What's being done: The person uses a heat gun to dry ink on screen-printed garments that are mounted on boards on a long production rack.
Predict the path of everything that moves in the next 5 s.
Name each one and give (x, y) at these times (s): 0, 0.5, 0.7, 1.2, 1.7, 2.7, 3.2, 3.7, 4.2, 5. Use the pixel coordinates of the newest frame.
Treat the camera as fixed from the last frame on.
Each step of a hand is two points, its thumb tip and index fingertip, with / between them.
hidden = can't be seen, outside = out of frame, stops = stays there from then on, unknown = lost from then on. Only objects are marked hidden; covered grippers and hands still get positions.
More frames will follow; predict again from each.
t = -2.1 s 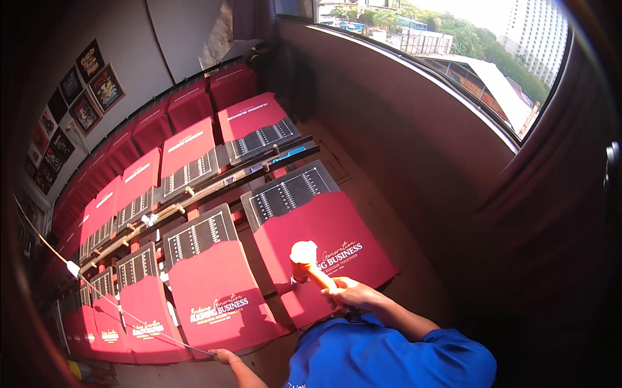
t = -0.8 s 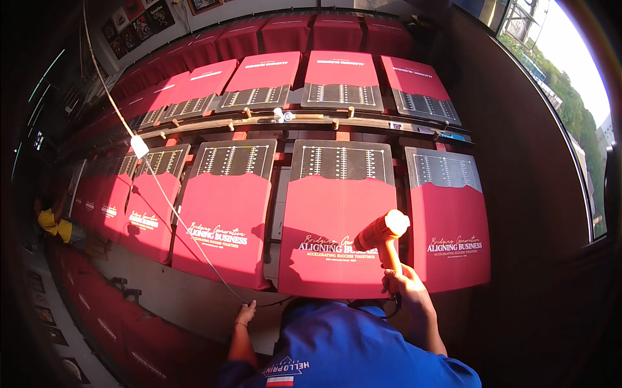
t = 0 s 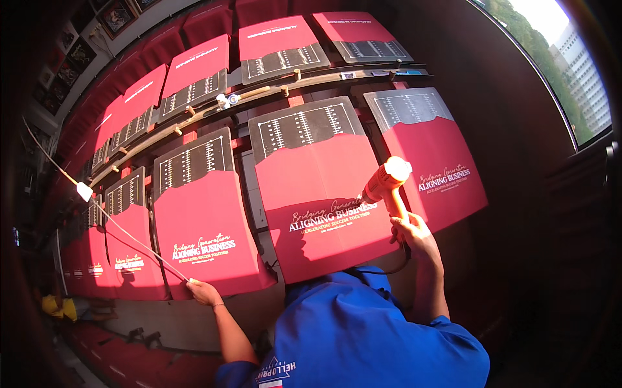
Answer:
orange heat gun: (389, 180) (387, 181) (386, 181) (378, 178) (363, 186) (332, 200) (327, 196) (313, 201) (301, 199) (290, 208)
power cord with white socket: (85, 191) (89, 181) (88, 181) (86, 186) (87, 182) (87, 181) (86, 187) (90, 180) stops
right hand: (393, 219)/(392, 223) (390, 221)/(390, 224) (391, 221)/(390, 223) (380, 220)/(382, 223) (371, 229)/(373, 232) (352, 238)/(355, 239) (343, 235)/(348, 237) (332, 239)/(336, 243) (319, 238)/(325, 242) (307, 247)/(314, 248)

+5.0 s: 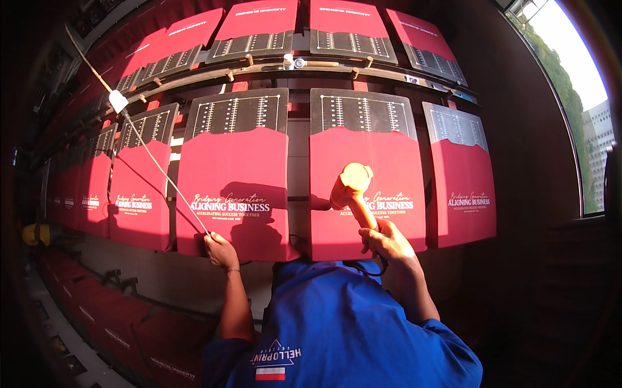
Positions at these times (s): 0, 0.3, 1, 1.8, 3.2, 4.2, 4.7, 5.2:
orange heat gun: (352, 188) (365, 197) (378, 201) (407, 201) (376, 203) (250, 187) (242, 185) (233, 185)
power cord with white socket: (118, 101) (116, 104) (114, 104) (113, 106) (93, 122) stops
left hand: (213, 233)/(211, 237) (213, 233)/(212, 237) (212, 232)/(211, 237) (211, 232)/(209, 237) (162, 257)/(162, 259) (123, 236)/(122, 235) (129, 230)/(125, 232) (128, 231)/(125, 233)
right hand: (360, 230)/(363, 232) (369, 241)/(371, 243) (380, 242)/(380, 245) (402, 241)/(402, 246) (374, 244)/(371, 243) (247, 227)/(252, 233) (239, 226)/(245, 234) (232, 228)/(238, 234)

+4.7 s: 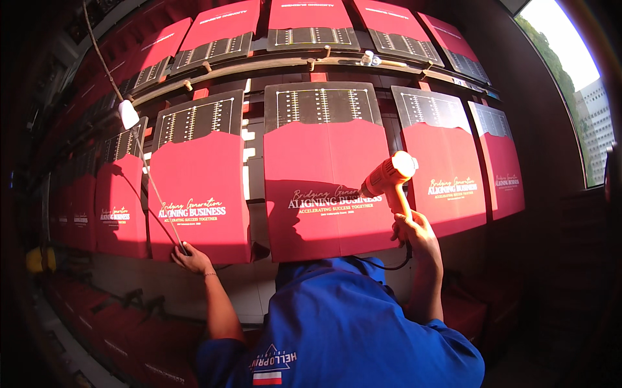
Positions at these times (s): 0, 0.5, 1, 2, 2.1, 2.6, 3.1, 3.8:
orange heat gun: (393, 176) (380, 176) (368, 178) (344, 183) (344, 181) (331, 179) (325, 177) (302, 184)
power cord with white socket: (128, 114) (124, 117) (129, 113) (139, 110) stops
right hand: (397, 214)/(396, 221) (387, 218)/(387, 223) (372, 221)/(372, 219) (353, 231)/(350, 225) (351, 228)/(348, 222) (339, 228)/(338, 224) (333, 226)/(336, 226) (316, 232)/(318, 229)

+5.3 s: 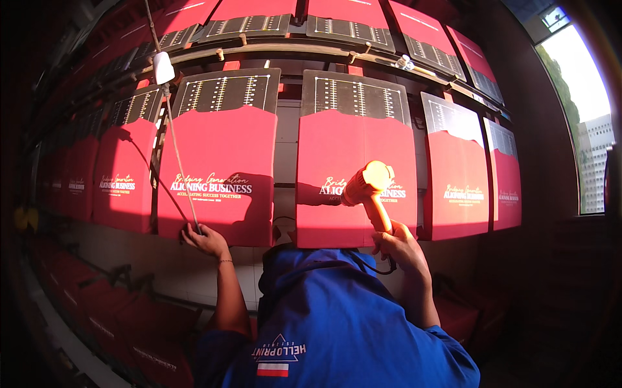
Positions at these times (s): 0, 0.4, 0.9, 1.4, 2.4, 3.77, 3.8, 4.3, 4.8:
orange heat gun: (369, 186) (381, 187) (396, 189) (414, 190) (366, 190) (230, 167) (229, 167) (224, 163) (209, 166)
power cord with white socket: (163, 68) (160, 70) (160, 71) (153, 75) (128, 91) (107, 97) (108, 96) (118, 112) (113, 100)
left hand: (198, 225)/(188, 224) (198, 225)/(187, 224) (198, 226)/(187, 224) (196, 224)/(186, 223) (141, 231)/(130, 228) (115, 212)/(113, 221) stops
right hand: (374, 233)/(373, 230) (383, 233)/(383, 231) (396, 233)/(397, 234) (409, 232)/(409, 233) (360, 235)/(360, 239) (222, 213)/(231, 216) (222, 212)/(230, 216) (219, 210)/(226, 212) (204, 210)/(213, 212)

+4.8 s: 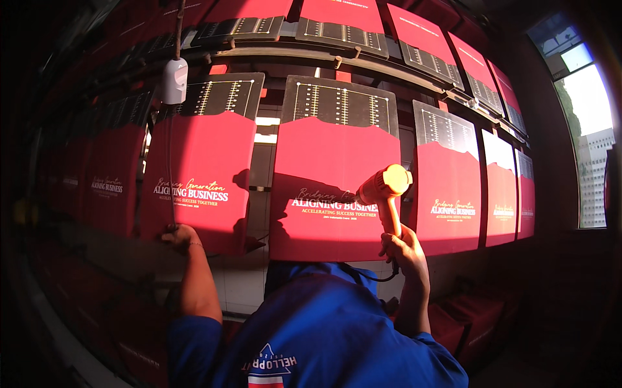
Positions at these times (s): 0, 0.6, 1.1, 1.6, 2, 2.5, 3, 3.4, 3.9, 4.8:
orange heat gun: (385, 189) (367, 188) (359, 186) (350, 185) (339, 185) (333, 181) (314, 182) (318, 182) (325, 197) (364, 203)
power cord with white socket: (175, 81) (173, 77) (194, 86) (185, 72) (207, 77) (204, 72) (200, 72) (203, 76) (198, 69) (201, 69)

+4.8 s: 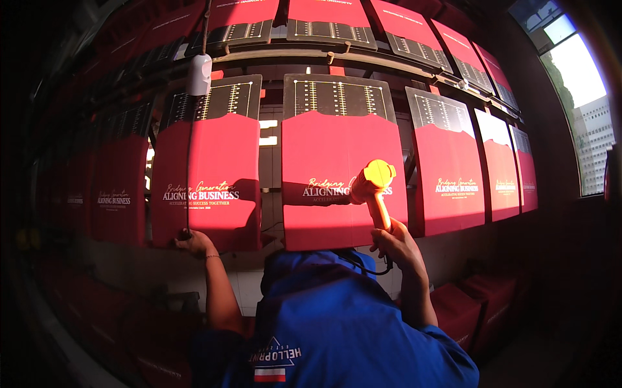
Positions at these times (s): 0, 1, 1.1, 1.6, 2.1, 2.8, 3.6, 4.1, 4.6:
orange heat gun: (373, 184) (395, 187) (397, 187) (414, 188) (373, 186) (222, 175) (217, 173) (214, 168) (208, 176)
power cord with white socket: (199, 76) (199, 74) (200, 75) (185, 83) (131, 127) (111, 128) (123, 119) (116, 115) (129, 113)
left hand: (184, 227)/(174, 239) (183, 227)/(174, 238) (183, 227)/(174, 237) (181, 226)/(171, 236) (146, 244)/(144, 247) (117, 231)/(113, 238) (112, 227)/(107, 235) stops
right hand: (372, 230)/(373, 230) (392, 228)/(393, 232) (391, 228)/(392, 232) (407, 226)/(406, 230) (375, 230)/(373, 231) (215, 219)/(223, 221) (211, 219)/(218, 221) (208, 213)/(217, 212) (200, 222)/(209, 223)

